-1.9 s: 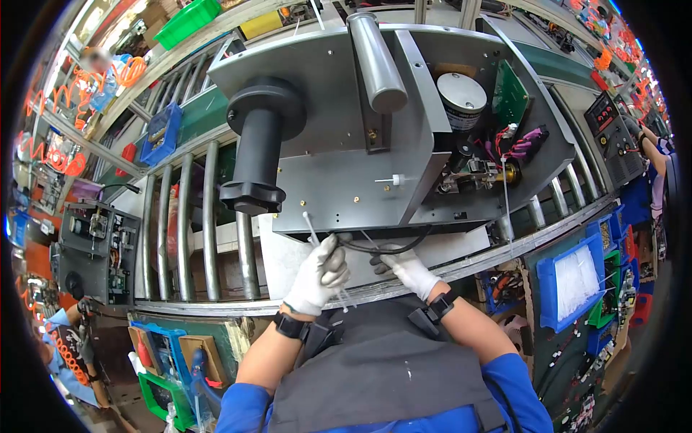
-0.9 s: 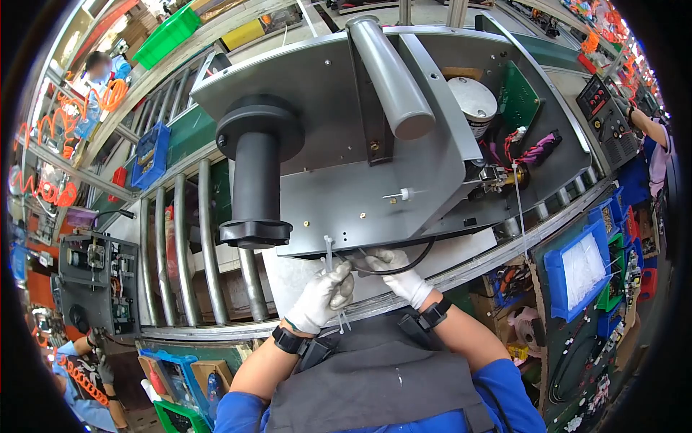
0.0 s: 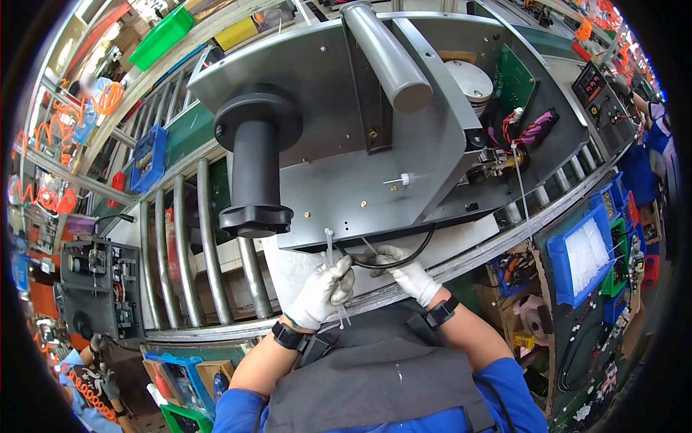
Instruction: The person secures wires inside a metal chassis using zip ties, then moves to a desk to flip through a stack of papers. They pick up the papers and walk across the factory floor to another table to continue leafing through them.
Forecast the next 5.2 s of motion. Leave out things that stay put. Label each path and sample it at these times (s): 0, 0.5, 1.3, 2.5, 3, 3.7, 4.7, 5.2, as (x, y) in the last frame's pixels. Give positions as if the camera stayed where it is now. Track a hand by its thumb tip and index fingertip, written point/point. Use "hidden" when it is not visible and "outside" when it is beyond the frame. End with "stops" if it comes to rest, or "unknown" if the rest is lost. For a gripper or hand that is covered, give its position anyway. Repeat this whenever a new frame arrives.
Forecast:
bunch of white zip ties: (334, 274) (327, 258) (334, 219) (330, 235) (334, 234) (330, 250) (324, 245) (323, 245)
white zip tie: (372, 248) (359, 248) hidden hidden hidden (355, 249) stops
black cable: (389, 264) (389, 250) (389, 235) (382, 237) (382, 238) (389, 243) (390, 239) (388, 236)
left hand: (345, 258)/(343, 275) (337, 256)/(338, 243) (356, 241)/(358, 237) (344, 226)/(344, 216) (343, 228)/(341, 220) (354, 244)/(353, 255) stops
right hand: (375, 260)/(367, 252) (363, 249)/(355, 245) (363, 242)/(347, 241) (364, 239)/(346, 238) (361, 241)/(347, 240) (361, 251)/(356, 253) (357, 256)/(350, 255) (358, 255)/(359, 260)

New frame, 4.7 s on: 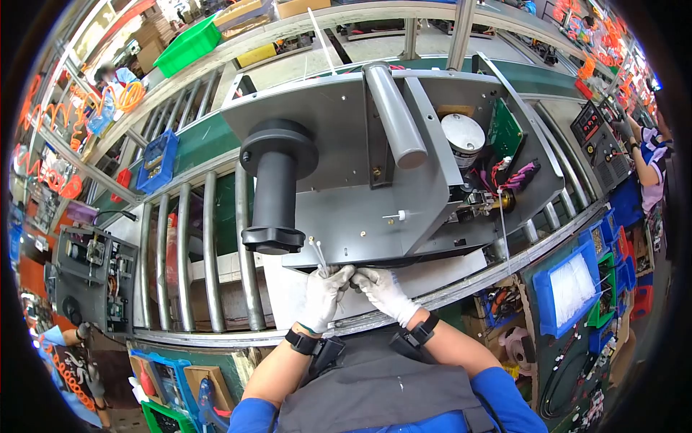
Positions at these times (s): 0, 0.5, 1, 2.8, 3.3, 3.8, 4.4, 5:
bunch of white zip ties: (324, 266) (324, 266) (326, 271) (326, 299) (389, 310) (410, 283) (395, 280) (413, 294)
white zip tie: hidden hidden hidden hidden hidden hidden (438, 276) (419, 266)
left hand: (350, 269)/(350, 279) (349, 268)/(350, 277) (351, 271)/(353, 276) (340, 297)/(341, 297) (394, 314)/(389, 316) (431, 292)/(431, 284) (412, 263)/(409, 275) (410, 259)/(411, 269)
right hand: (352, 280)/(346, 278) (354, 279)/(354, 283) (359, 273)/(357, 286) (370, 300)/(372, 287) (401, 304)/(393, 303) (432, 276)/(424, 272) (451, 289)/(447, 288) (436, 251)/(422, 248)

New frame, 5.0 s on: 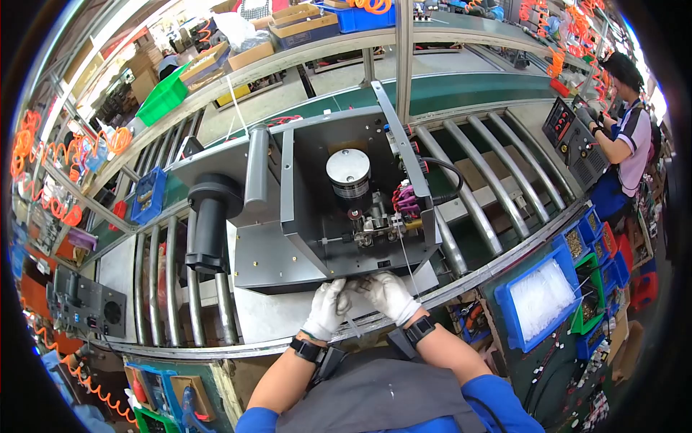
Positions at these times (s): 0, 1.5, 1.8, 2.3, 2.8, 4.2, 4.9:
bunch of white zip ties: (344, 311) (349, 306) (352, 308) (348, 314) (349, 314) (345, 298) (353, 276)
left hand: (338, 279)/(341, 288) (348, 275)/(352, 283) (353, 279)/(359, 288) (355, 289)/(363, 290) (355, 290)/(360, 294) (359, 278)/(360, 288) (365, 263)/(357, 253)
right hand: (374, 271)/(360, 269) (374, 285)/(365, 279) (372, 280)/(365, 278) (372, 285)/(366, 286) (367, 280)/(366, 280) (363, 280)/(359, 278) (367, 281)/(362, 275)

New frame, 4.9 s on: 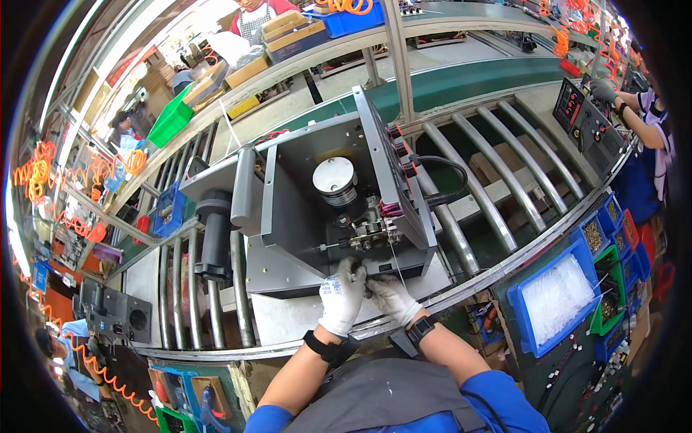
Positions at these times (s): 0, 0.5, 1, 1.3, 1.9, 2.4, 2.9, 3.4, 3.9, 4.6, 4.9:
bunch of white zip ties: (351, 281) (348, 281) (354, 276) (360, 279) (349, 279) (351, 278) (349, 302) (355, 310) (354, 309) (350, 298) (353, 300)
white zip tie: hidden hidden (369, 274) hidden hidden hidden (363, 283) stops
left hand: (362, 268)/(356, 259) (355, 266)/(352, 262) (360, 271)/(362, 261) (364, 285)/(367, 276) (354, 273)/(351, 264) (355, 282)/(355, 269) (359, 286)/(360, 286) (360, 291)/(364, 286) (362, 287)/(365, 285) (364, 286)/(365, 287) (363, 285)/(363, 296)
right hand: (370, 285)/(365, 280) (371, 279)/(365, 271) (367, 282)/(358, 276) (368, 281)/(362, 279) (361, 283)/(354, 275) (370, 274)/(362, 269) (369, 287)/(365, 289) (372, 296)/(371, 291) (369, 295)/(370, 295) (369, 291)/(373, 296) (369, 298)/(375, 305)

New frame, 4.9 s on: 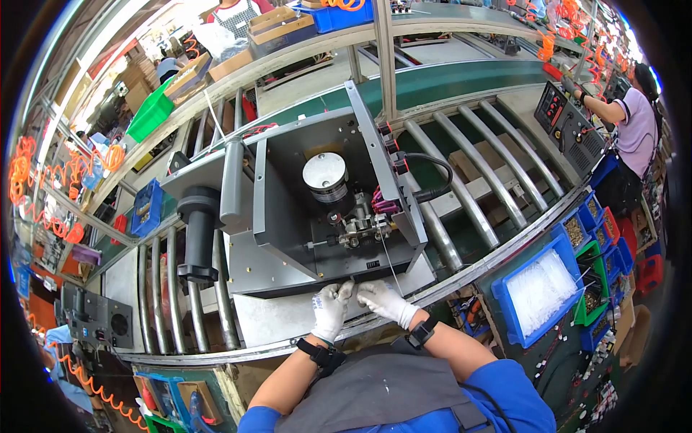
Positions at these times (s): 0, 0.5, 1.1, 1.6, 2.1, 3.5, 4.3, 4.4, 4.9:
bunch of white zip ties: (341, 298) (345, 307) (346, 312) (345, 302) (309, 311) (318, 297) (351, 301) (353, 304) (508, 285)
left hand: (350, 282)/(350, 294) (351, 285)/(356, 288) (352, 288)/(351, 294) (349, 294)/(355, 293) (317, 288)/(322, 291) (323, 281)/(320, 279) (346, 304)/(346, 310) (354, 301)/(361, 307) (456, 311)/(449, 279)
right hand: (357, 296)/(363, 302) (365, 276)/(358, 275) (381, 273)/(368, 270) (386, 269)/(375, 268) (361, 278)/(352, 275) (353, 282)/(355, 290) (355, 307)/(352, 305) (353, 324)/(349, 315) (509, 310)/(509, 298)

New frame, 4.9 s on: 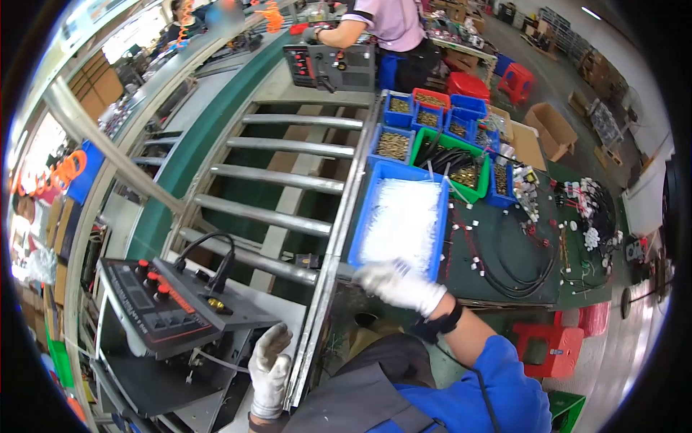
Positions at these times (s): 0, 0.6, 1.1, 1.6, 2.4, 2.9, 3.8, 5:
gray metal chassis: (173, 352) (173, 352) (172, 380) (166, 410) outside outside stops
light gray pallet board: (259, 336) (259, 336) (229, 373) (236, 415) outside outside stops
left hand: (289, 358)/(276, 328) (288, 402)/(285, 392) outside outside outside outside unknown
right hand: (367, 290)/(357, 280) (223, 343)/(192, 280) (189, 404)/(162, 376) (191, 426)/(158, 403) outside outside outside unknown

